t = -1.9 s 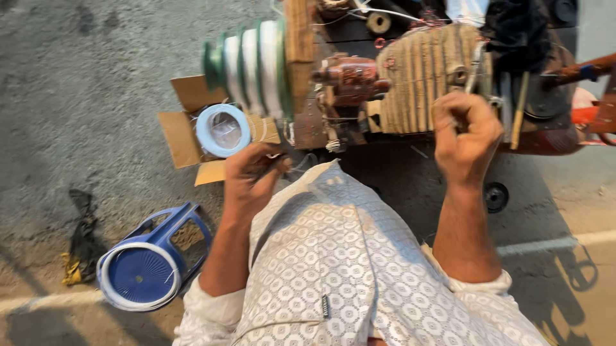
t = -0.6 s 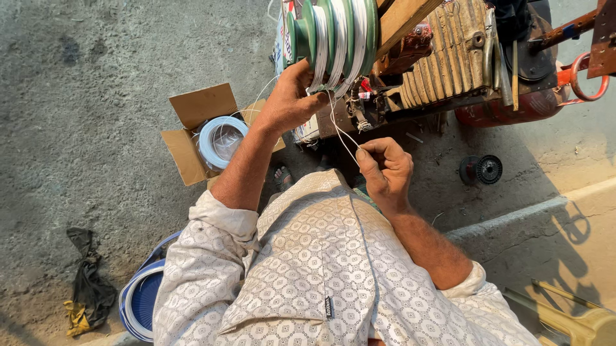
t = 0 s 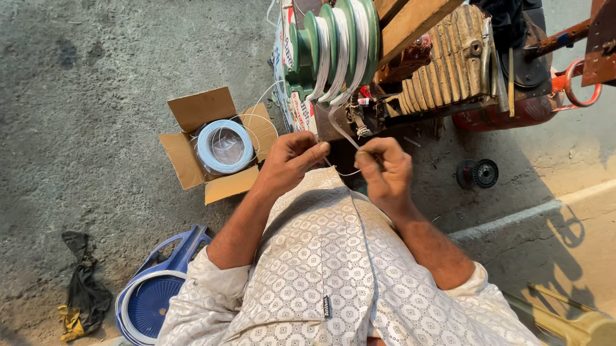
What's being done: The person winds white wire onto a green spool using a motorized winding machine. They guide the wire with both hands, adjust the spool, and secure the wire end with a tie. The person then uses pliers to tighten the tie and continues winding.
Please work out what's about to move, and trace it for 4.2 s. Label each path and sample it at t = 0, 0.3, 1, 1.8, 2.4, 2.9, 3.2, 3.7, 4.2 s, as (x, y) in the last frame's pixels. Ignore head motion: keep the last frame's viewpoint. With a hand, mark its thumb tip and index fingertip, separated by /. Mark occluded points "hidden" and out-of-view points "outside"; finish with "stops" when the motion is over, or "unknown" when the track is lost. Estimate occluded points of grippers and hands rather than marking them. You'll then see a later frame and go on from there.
length of white tie wire: (345, 133) (344, 142) (343, 122) (352, 105) (362, 105) (361, 104) (342, 115) (351, 109) (342, 116)
left hand: (321, 147)/(317, 157) (287, 161)/(279, 173) (314, 100)/(309, 73) (320, 105)/(324, 90) (308, 96)/(316, 83) (312, 101)/(317, 84) (329, 111)/(323, 90) (327, 106)/(321, 85) (330, 100)/(319, 80)
right hand: (363, 153)/(367, 152) (376, 153)/(378, 154) (355, 137)/(362, 141) (343, 123)/(351, 126) (339, 124)/(342, 118) (336, 125)/(338, 118) (340, 127)/(338, 120) stops

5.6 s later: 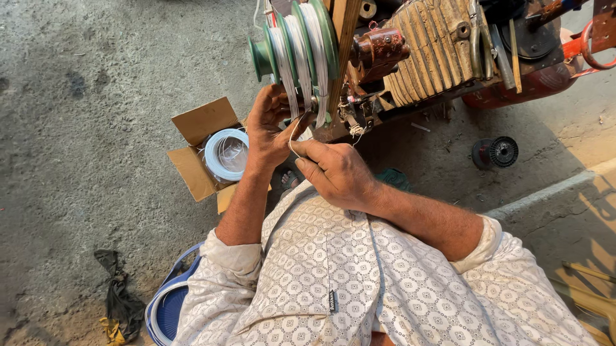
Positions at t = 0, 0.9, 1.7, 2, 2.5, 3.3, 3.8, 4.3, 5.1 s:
green stepped spool with white coils on a wooden arm: (296, 50) (283, 65) (305, 55) stops
length of white tie wire: (292, 142) (276, 154) (321, 145) (324, 144) (320, 144) (271, 132) (251, 185) (294, 135) (313, 136)
metal pliers: (477, 38) (458, 34) (336, 128) (331, 119) (326, 118) (341, 130) (474, 31) (476, 25) (476, 38)
left hand: (311, 118)/(292, 90) (286, 132)/(250, 106) (312, 137)/(309, 133) (320, 134)/(315, 130) (314, 136)/(310, 132) (268, 136)/(262, 136) (260, 138)/(257, 130) (306, 116)/(290, 91) (309, 111)/(298, 95)
right hand: (298, 163)/(291, 146) (443, 61)/(462, 55) (352, 143)/(340, 141) (344, 132)/(327, 131) (341, 133)/(328, 134) (349, 146)/(341, 137) (455, 58)/(468, 59) (461, 54)/(492, 31) (386, 114)/(394, 105)

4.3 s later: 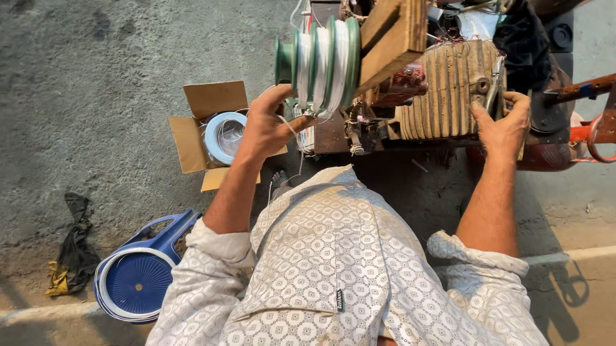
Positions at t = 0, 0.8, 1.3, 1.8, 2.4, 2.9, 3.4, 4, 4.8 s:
green stepped spool with white coils on a wooden arm: (320, 65) (324, 66) (331, 64) (331, 64) (331, 61) (334, 64) (338, 65) (332, 65) (331, 66)
length of white tie wire: (295, 136) (312, 143) (295, 156) (308, 153) (341, 131) (343, 134) (329, 129) (330, 129) (335, 126)
left hand: (311, 122)/(303, 94) (315, 118)/(309, 99) (299, 156)/(291, 147) (281, 152)/(283, 151) (313, 115)/(307, 98) (312, 111)/(311, 92) (311, 118)/(313, 86) (303, 116)/(307, 102) (315, 108)/(312, 93)
right hand: (474, 109)/(508, 96) (386, 142)/(397, 137) (302, 166)/(303, 147) (328, 163)/(326, 158) (352, 160)/(359, 153) (347, 158)/(354, 152) (331, 138)/(337, 133) (330, 143)/(334, 146) (335, 138)/(338, 132)

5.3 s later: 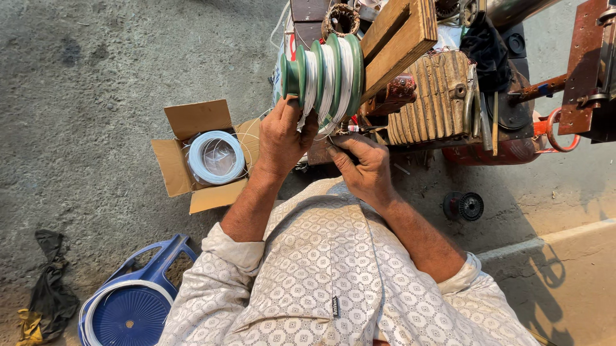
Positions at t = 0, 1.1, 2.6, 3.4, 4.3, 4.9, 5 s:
green stepped spool with white coils on a wooden arm: (323, 81) (290, 82) (310, 81) (283, 89) (321, 78) stops
length of white tie wire: (329, 138) (370, 157) (392, 182) (294, 169) (307, 169) stops
metal pliers: (472, 99) (472, 99) (472, 99) (458, 92) (325, 145) (319, 137) (319, 138)
left hand: (311, 115)/(304, 99) (270, 116)/(278, 108) (297, 124)/(290, 110) (279, 133)/(263, 113) (293, 141)/(287, 125) (293, 140)/(285, 119) (292, 141)/(285, 119)
right hand: (332, 150)/(332, 141) (308, 149)/(309, 140) (289, 176)/(295, 174) (442, 120)/(457, 119) (327, 165)/(323, 161) (324, 159)/(319, 151) (323, 158)/(319, 153)

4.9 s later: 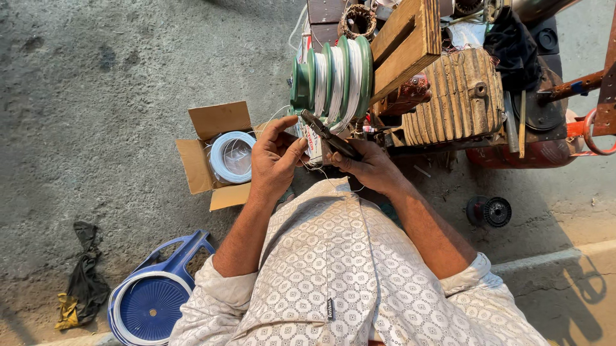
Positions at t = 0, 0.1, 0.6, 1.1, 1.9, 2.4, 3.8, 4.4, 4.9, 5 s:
green stepped spool with white coils on a wooden arm: (333, 79) (333, 79) (320, 84) (303, 87) (268, 99) (286, 88) (278, 96) (288, 88) (285, 91) (283, 91)
length of white tie wire: (318, 169) (318, 168) (302, 147) (301, 142) (254, 163) (305, 165) (534, 67) (516, 54) stops
metal pliers: (329, 137) (330, 139) (329, 141) (372, 169) (471, 94) (491, 100) stops
left hand: (304, 140)/(297, 120) (303, 141)/(297, 120) (290, 143)/(292, 128) (295, 134)/(287, 119) (260, 147)/(254, 146) (309, 164)/(308, 157) (237, 134)/(236, 116) (293, 134)/(277, 105) (286, 132)/(275, 110) (284, 132)/(273, 111)
right hand: (335, 160)/(331, 152) (334, 159)/(331, 154) (330, 162)/(333, 155) (376, 187)/(371, 176) (449, 116)/(472, 113) (338, 196)/(335, 171) (531, 95)/(520, 96) (488, 106)/(496, 100) (484, 120)/(500, 108) (483, 119)/(498, 108)

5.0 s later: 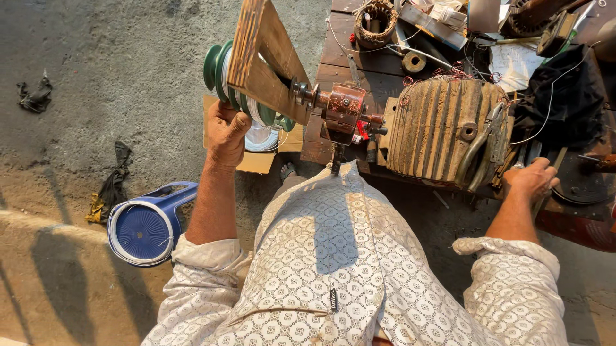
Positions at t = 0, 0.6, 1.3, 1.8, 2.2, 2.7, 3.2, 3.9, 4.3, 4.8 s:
green stepped spool with white coils on a wooden arm: (236, 79) (235, 84) (248, 79) (267, 79) (260, 76) (260, 76) (260, 76) (267, 75) (254, 71) (243, 94)
steel wrench: (521, 159) (511, 154) (522, 197) (360, 209) (243, 162) (212, 163) (249, 143) (244, 150) (268, 183) (294, 166)
left hand: (243, 119)/(248, 95) (240, 122)/(247, 91) (257, 135)/(261, 99) (279, 103)/(281, 95) (253, 64)/(252, 51) (205, 3)/outside (256, 115)/(256, 104) (283, 137)/(289, 104) (281, 148)/(288, 122) (245, 155)/(258, 131)
right hand: (513, 166)/(538, 159) (493, 154)/(509, 169) (531, 213)/(531, 211) (412, 236)/(412, 233) (331, 173)/(337, 168) (330, 153)/(336, 156) (318, 137)/(324, 136) (311, 147)/(317, 149) (305, 180)/(312, 183) (305, 152)/(312, 153)

